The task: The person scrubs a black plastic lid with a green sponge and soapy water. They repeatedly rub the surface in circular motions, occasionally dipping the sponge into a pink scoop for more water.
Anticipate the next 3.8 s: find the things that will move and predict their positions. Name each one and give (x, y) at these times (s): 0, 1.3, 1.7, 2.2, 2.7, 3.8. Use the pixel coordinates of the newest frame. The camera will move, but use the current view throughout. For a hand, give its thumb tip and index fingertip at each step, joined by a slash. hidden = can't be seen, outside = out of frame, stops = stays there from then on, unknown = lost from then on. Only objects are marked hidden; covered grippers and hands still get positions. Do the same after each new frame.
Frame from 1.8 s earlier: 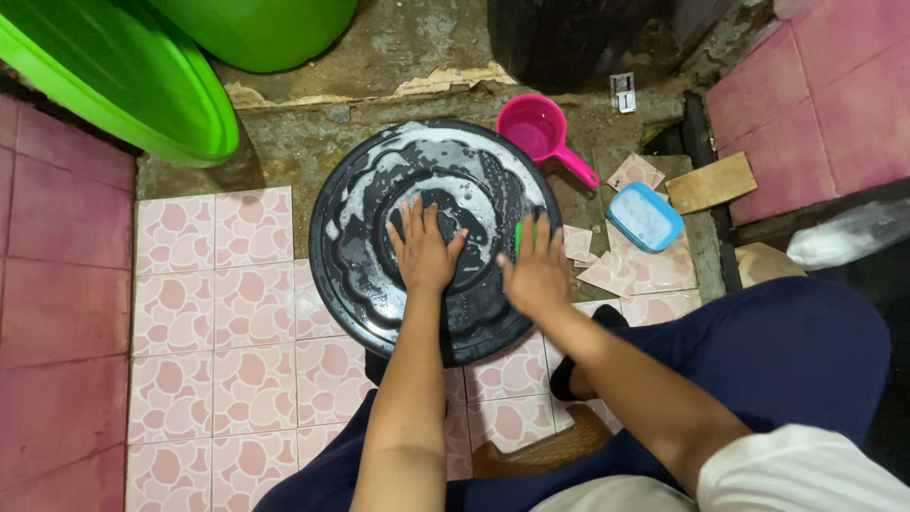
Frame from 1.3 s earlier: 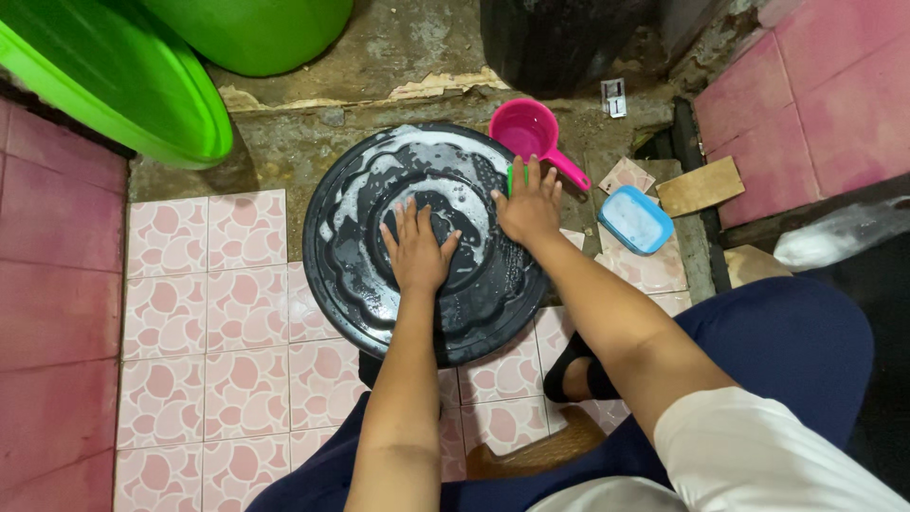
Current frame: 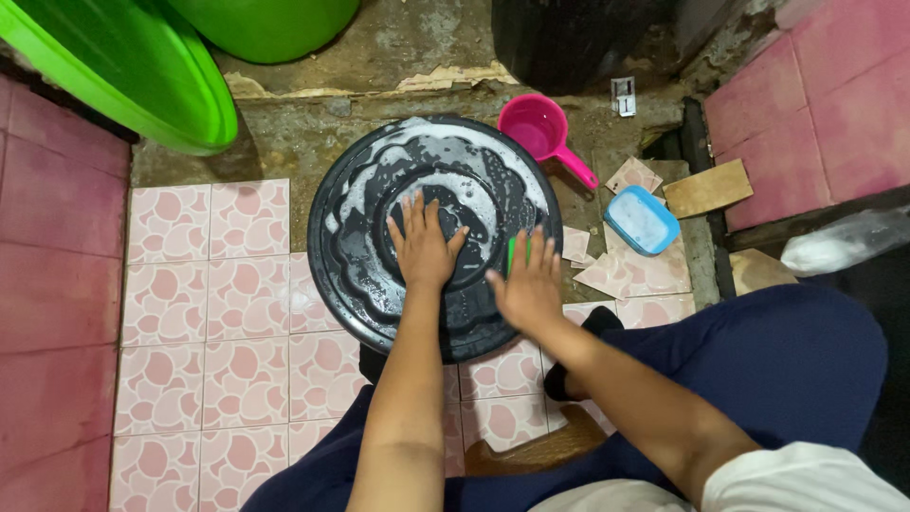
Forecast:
green sponge: (515, 252) (510, 206) (502, 222) (493, 251) (481, 170) (486, 245)
right hand: (491, 272)/(526, 232) (487, 224)/(521, 185) (490, 243)/(511, 198) (488, 278)/(500, 228) (473, 195)/(483, 150) (479, 263)/(491, 219)

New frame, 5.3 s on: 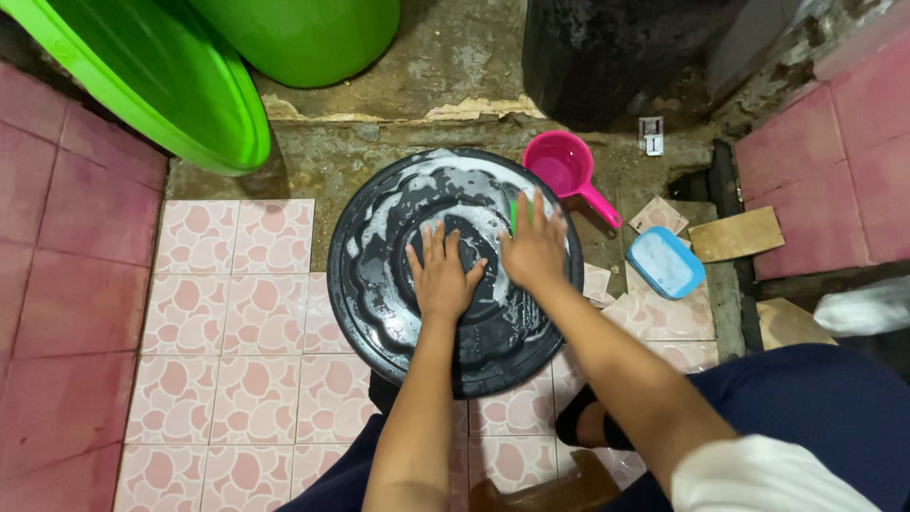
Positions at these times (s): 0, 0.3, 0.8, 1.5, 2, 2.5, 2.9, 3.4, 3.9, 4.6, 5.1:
green sponge: (518, 215) (539, 254) (501, 194) (496, 180) (551, 271) (527, 201) (562, 267) (528, 209) (523, 205) (539, 255) (491, 188)
right hand: (499, 233)/(525, 191) (520, 272)/(548, 234) (487, 214)/(508, 174) (483, 198)/(502, 159) (535, 288)/(560, 248) (512, 216)/(536, 179) (548, 280)/(577, 245) (515, 224)/(535, 186) (508, 219)/(529, 181) (521, 271)/(545, 231) (478, 210)/(493, 169)

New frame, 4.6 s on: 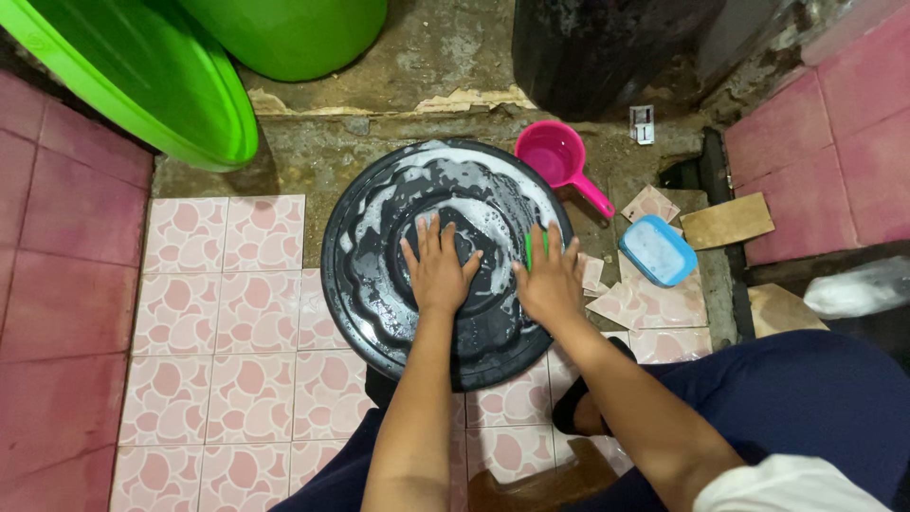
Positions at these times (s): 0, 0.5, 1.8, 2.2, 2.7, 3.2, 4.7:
green sponge: (532, 249) (484, 183) (532, 258) (520, 187) (530, 238) (521, 254) (508, 232)
right hand: (514, 266)/(538, 225) (471, 205)/(485, 164) (515, 278)/(539, 238) (504, 204)/(526, 167) (514, 259)/(535, 219) (507, 274)/(523, 232) (500, 259)/(504, 218)

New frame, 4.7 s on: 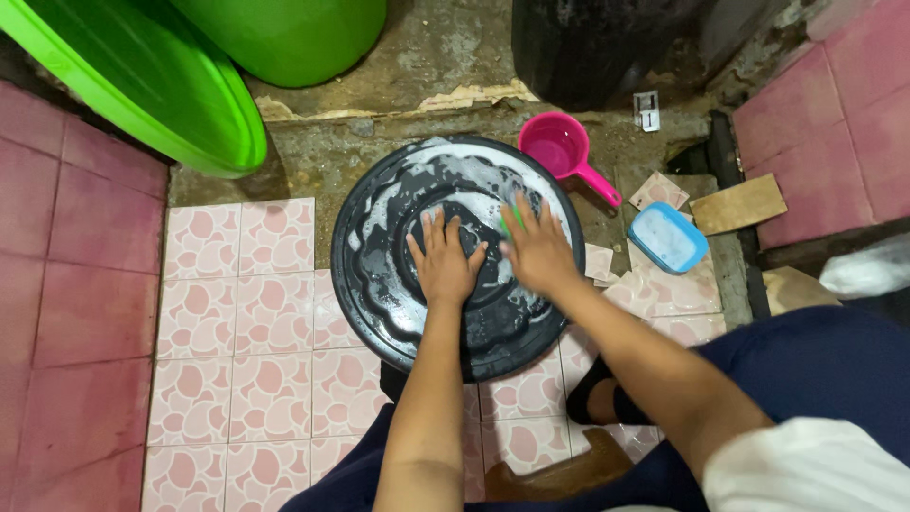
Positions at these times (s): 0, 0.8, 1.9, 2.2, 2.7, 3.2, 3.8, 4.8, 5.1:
green sponge: (509, 220) (523, 214) (528, 250) (540, 198) (533, 240) (525, 279) (528, 225) (498, 301) (534, 210)
right hand: (502, 248)/(505, 207) (511, 235)/(529, 194) (513, 270)/(536, 230) (523, 210)/(549, 177) (526, 267)/(543, 224) (517, 307)/(533, 261) (524, 248)/(537, 204) (499, 324)/(498, 280) (528, 231)/(539, 189)

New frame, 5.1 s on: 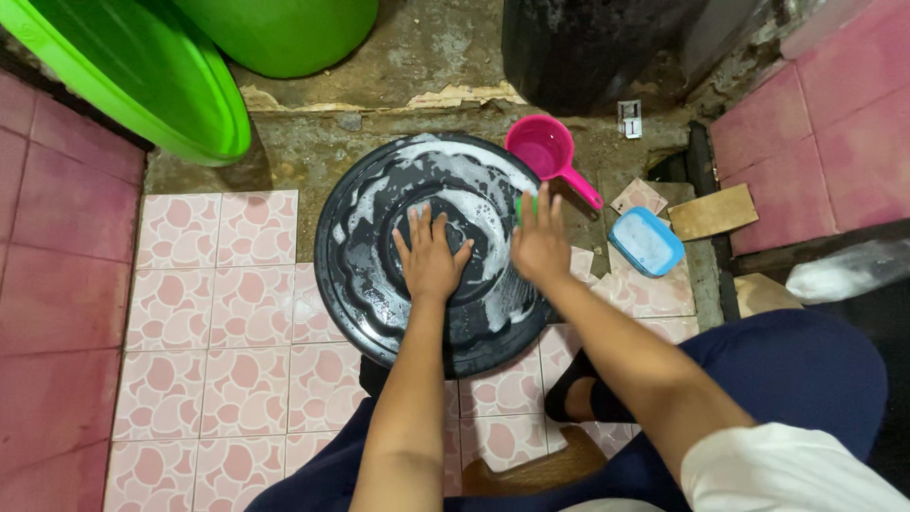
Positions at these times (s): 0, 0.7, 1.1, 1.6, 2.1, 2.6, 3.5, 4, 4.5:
green sponge: (523, 209) (514, 249) (503, 249) (524, 213) (479, 304) (529, 200) (515, 229) (527, 211) (504, 295)
right hand: (517, 230)/(529, 189) (509, 270)/(518, 228) (501, 273)/(507, 231) (516, 233)/(530, 195) (477, 330)/(478, 285) (522, 218)/(537, 179) (506, 252)/(520, 211) (517, 228)/(535, 193) (493, 318)/(510, 272)

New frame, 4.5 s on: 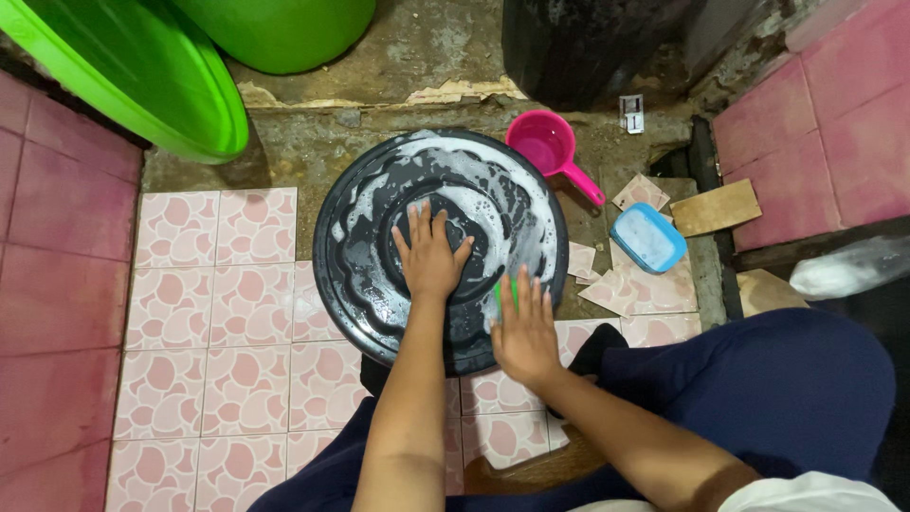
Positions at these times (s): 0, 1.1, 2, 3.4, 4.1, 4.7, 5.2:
green sponge: (503, 294) (532, 218) (515, 176) (526, 222) (533, 227) (460, 167) (495, 170)
right hand: (492, 318)/(508, 271) (519, 237)/(542, 200) (505, 199)/(521, 158) (512, 242)/(532, 205) (521, 248)/(537, 209) (453, 188)/(458, 150) (483, 188)/(497, 154)

